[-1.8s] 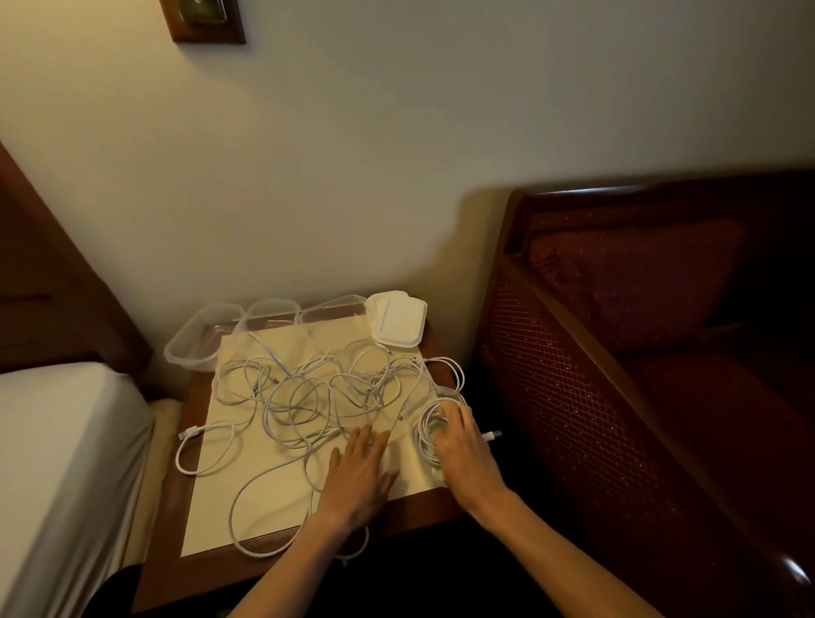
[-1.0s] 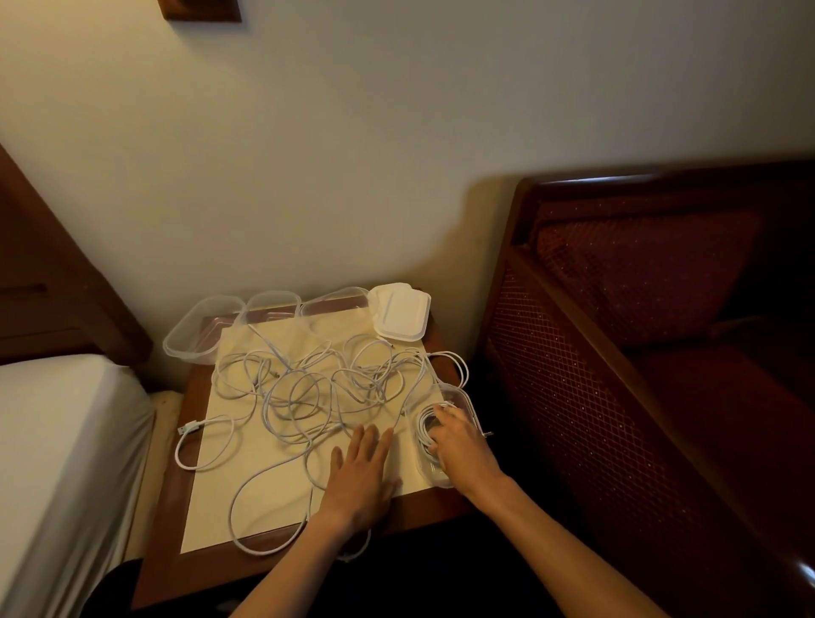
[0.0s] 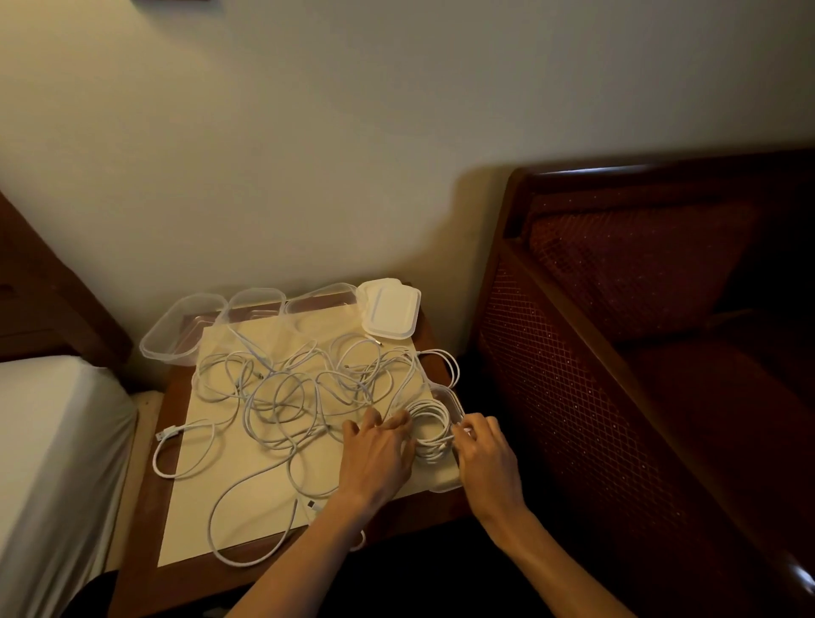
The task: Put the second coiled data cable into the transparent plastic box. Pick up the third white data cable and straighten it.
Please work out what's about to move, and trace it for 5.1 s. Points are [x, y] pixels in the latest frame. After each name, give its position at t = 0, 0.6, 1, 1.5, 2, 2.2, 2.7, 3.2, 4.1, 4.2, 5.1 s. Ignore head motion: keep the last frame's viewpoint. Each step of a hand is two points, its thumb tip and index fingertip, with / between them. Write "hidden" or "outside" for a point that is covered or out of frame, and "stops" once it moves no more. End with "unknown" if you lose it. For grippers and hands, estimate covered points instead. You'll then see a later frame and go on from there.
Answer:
clear plastic box: [322, 308] [322, 308] [322, 308] [322, 308] [322, 308] [322, 308] [322, 308] [314, 307] [339, 257] [350, 267] [385, 470]
left hand: [414, 437]/[410, 427] [411, 449]/[407, 442] [421, 435]/[417, 418] [426, 434]/[424, 414] [432, 421]/[433, 409] [421, 410]/[423, 409] [349, 345]/[348, 366] [267, 295]/[270, 303] [303, 240]/[300, 249] [304, 252]/[304, 268] [343, 466]/[339, 460]
right hand: [453, 457]/[451, 438] [456, 442]/[452, 443] [448, 438]/[447, 443] [447, 436]/[440, 407] [453, 426]/[444, 401] [458, 422]/[437, 410] [404, 364]/[387, 367] [345, 310]/[348, 317] [363, 257]/[370, 256] [378, 261]/[385, 256] [442, 424]/[438, 388]

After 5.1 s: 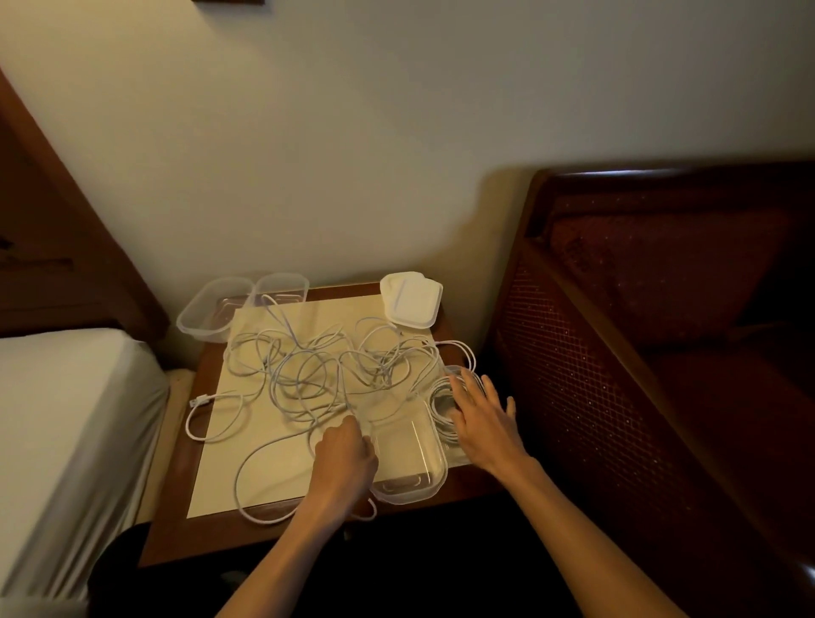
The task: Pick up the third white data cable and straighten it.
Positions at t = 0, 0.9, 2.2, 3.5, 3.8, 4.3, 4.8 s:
clear plastic box: [400, 449] [391, 451] [378, 433] stops
long white USB cable: [303, 385] [303, 394] [304, 372] [335, 360] [329, 342] [284, 298] [284, 284]
left hand: [361, 438]/[357, 434] [313, 412]/[305, 400] [282, 376]/[285, 375] [325, 336]/[353, 316] [335, 274]/[337, 278] [268, 174]/[270, 177] [202, 200]/[217, 200]
right hand: [456, 407]/[454, 374] [386, 452]/[379, 441] [360, 306]/[364, 320] [396, 322]/[395, 336] [410, 333]/[393, 327] [376, 290]/[363, 271] [376, 260]/[367, 268]

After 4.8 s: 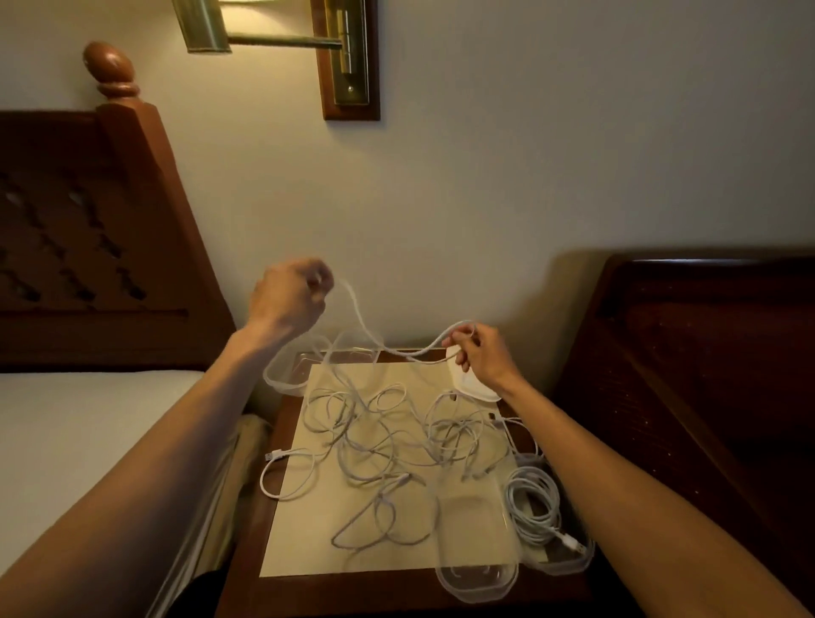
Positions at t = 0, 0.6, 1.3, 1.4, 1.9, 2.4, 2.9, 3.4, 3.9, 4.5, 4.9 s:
long white USB cable: [369, 350] [411, 337] [377, 276] [393, 276] [370, 234] [326, 285] [314, 247] [344, 241] [338, 266] [347, 248] [371, 247]
left hand: [322, 281]/[334, 281] [412, 301]/[425, 299] [381, 278]/[370, 213] [395, 269]/[400, 238] [362, 205]/[366, 209] [261, 251]/[249, 269] [224, 170]/[240, 180] [336, 223]/[344, 228] [297, 190]/[307, 148] [229, 210]/[241, 208] [359, 220]/[371, 240]
right hand: [458, 336]/[449, 343] [445, 298]/[439, 310] [432, 254]/[424, 279] [427, 251]/[420, 280] [453, 257]/[437, 260] [384, 281]/[381, 316] [393, 283]/[386, 315] [364, 223]/[355, 257] [382, 207]/[379, 242] [433, 229]/[417, 253] [399, 227]/[390, 252]

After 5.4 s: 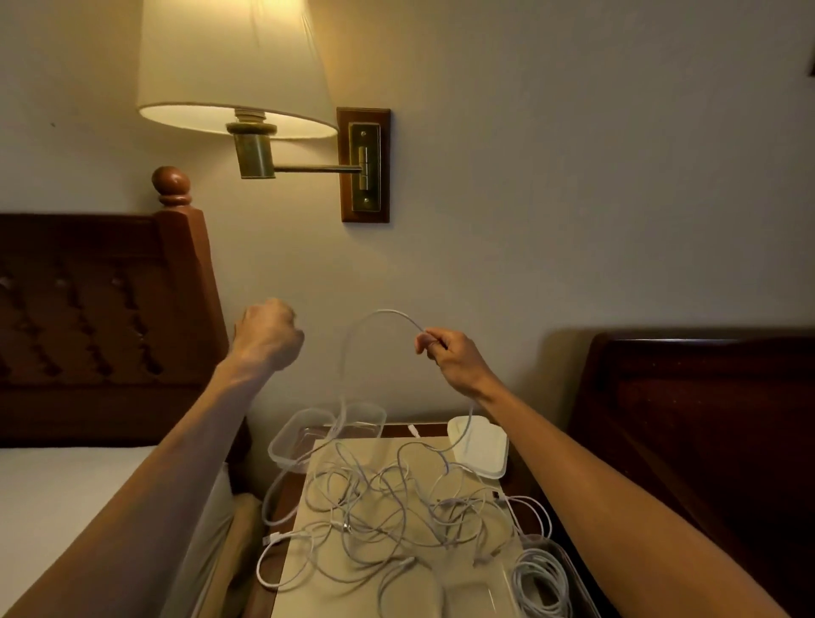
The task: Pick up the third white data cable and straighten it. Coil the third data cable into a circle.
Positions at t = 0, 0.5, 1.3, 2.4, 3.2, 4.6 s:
long white USB cable: [369, 338] [397, 371] [355, 352] [409, 300] [450, 254] [442, 266]
left hand: [283, 326]/[290, 317] [393, 349]/[397, 346] [321, 363]/[319, 372] [436, 256]/[415, 259] [379, 318]/[383, 344] [405, 262]/[415, 299]
right hand: [422, 335]/[416, 354] [410, 356]/[404, 370] [455, 317]/[445, 332] [445, 264]/[420, 290] [490, 222]/[503, 219] [468, 234]/[483, 233]

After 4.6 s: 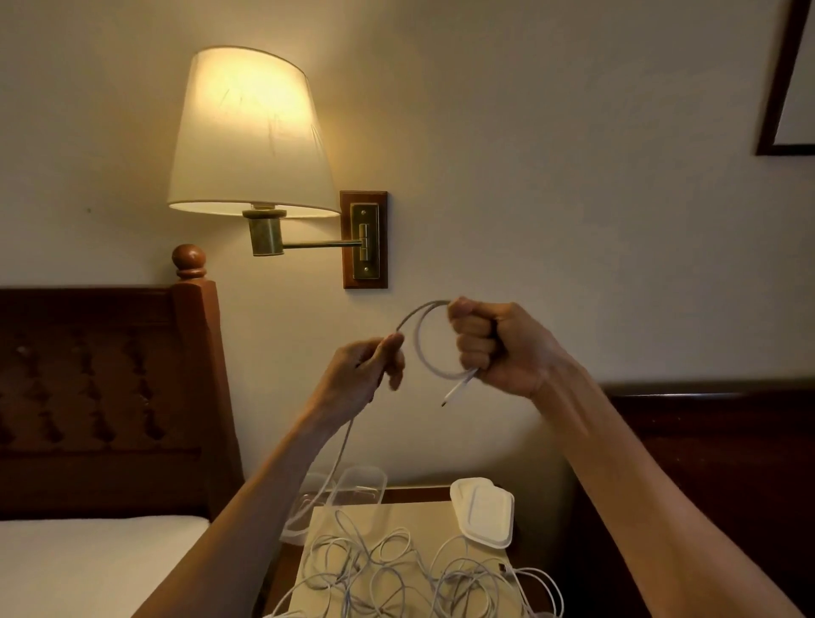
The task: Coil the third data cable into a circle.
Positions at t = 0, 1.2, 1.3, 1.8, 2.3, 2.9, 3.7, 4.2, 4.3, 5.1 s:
long white USB cable: [433, 339] [422, 392] [421, 388] [459, 334] [439, 373] [450, 340] [432, 398] [466, 382] [461, 392] [436, 406]
left hand: [399, 336]/[410, 369] [417, 348]/[431, 375] [417, 340]/[425, 370] [371, 380]/[377, 409] [438, 373]/[426, 391] [376, 372]/[379, 402] [420, 360]/[411, 387] [389, 407]/[402, 419] [405, 429]/[418, 413] [415, 361]/[410, 398]
right hand: [455, 309]/[468, 310] [434, 342]/[428, 372] [431, 343]/[425, 370] [479, 302]/[494, 305] [428, 342]/[421, 374] [469, 297]/[475, 315] [429, 359]/[432, 396] [471, 340]/[476, 357] [467, 350]/[470, 369] [437, 354]/[440, 385]

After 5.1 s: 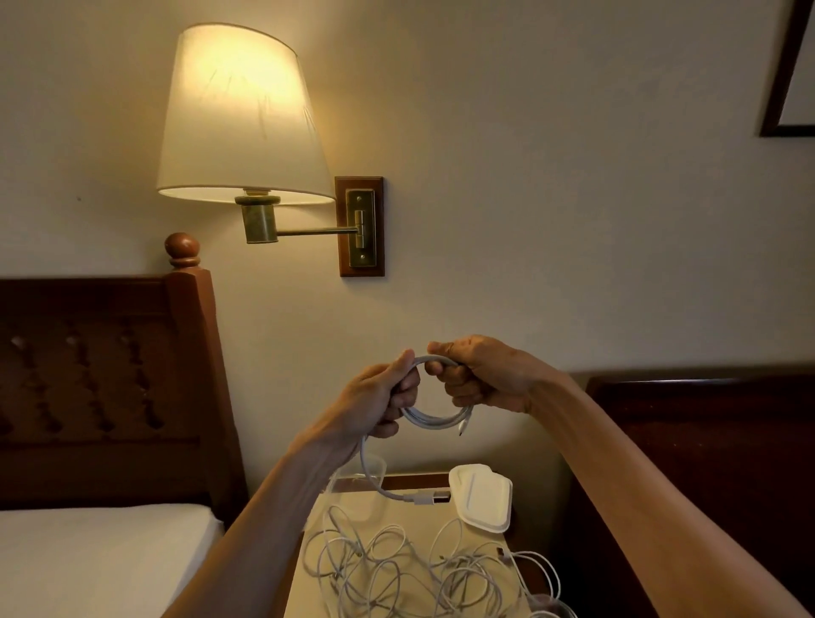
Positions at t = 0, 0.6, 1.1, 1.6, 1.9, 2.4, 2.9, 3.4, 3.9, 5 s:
long white USB cable: [432, 392] [400, 372] [395, 382] [396, 368] [392, 362] [381, 352] [384, 348] [415, 366] [416, 380] [414, 391]
left hand: [411, 348]/[405, 385] [376, 333]/[377, 374] [383, 347]/[386, 387] [376, 331]/[376, 371] [361, 325]/[364, 359] [341, 326]/[361, 353] [343, 335]/[364, 363] [376, 341]/[381, 374] [383, 351]/[386, 383] [417, 366]/[416, 367]
right hand: [433, 341]/[435, 371] [436, 357]/[431, 377] [437, 350]/[435, 360] [419, 359]/[425, 358] [426, 388]/[426, 350] [433, 395]/[427, 355] [459, 388]/[445, 372] [452, 367]/[442, 358] [449, 371]/[434, 368] [426, 374]/[423, 358]

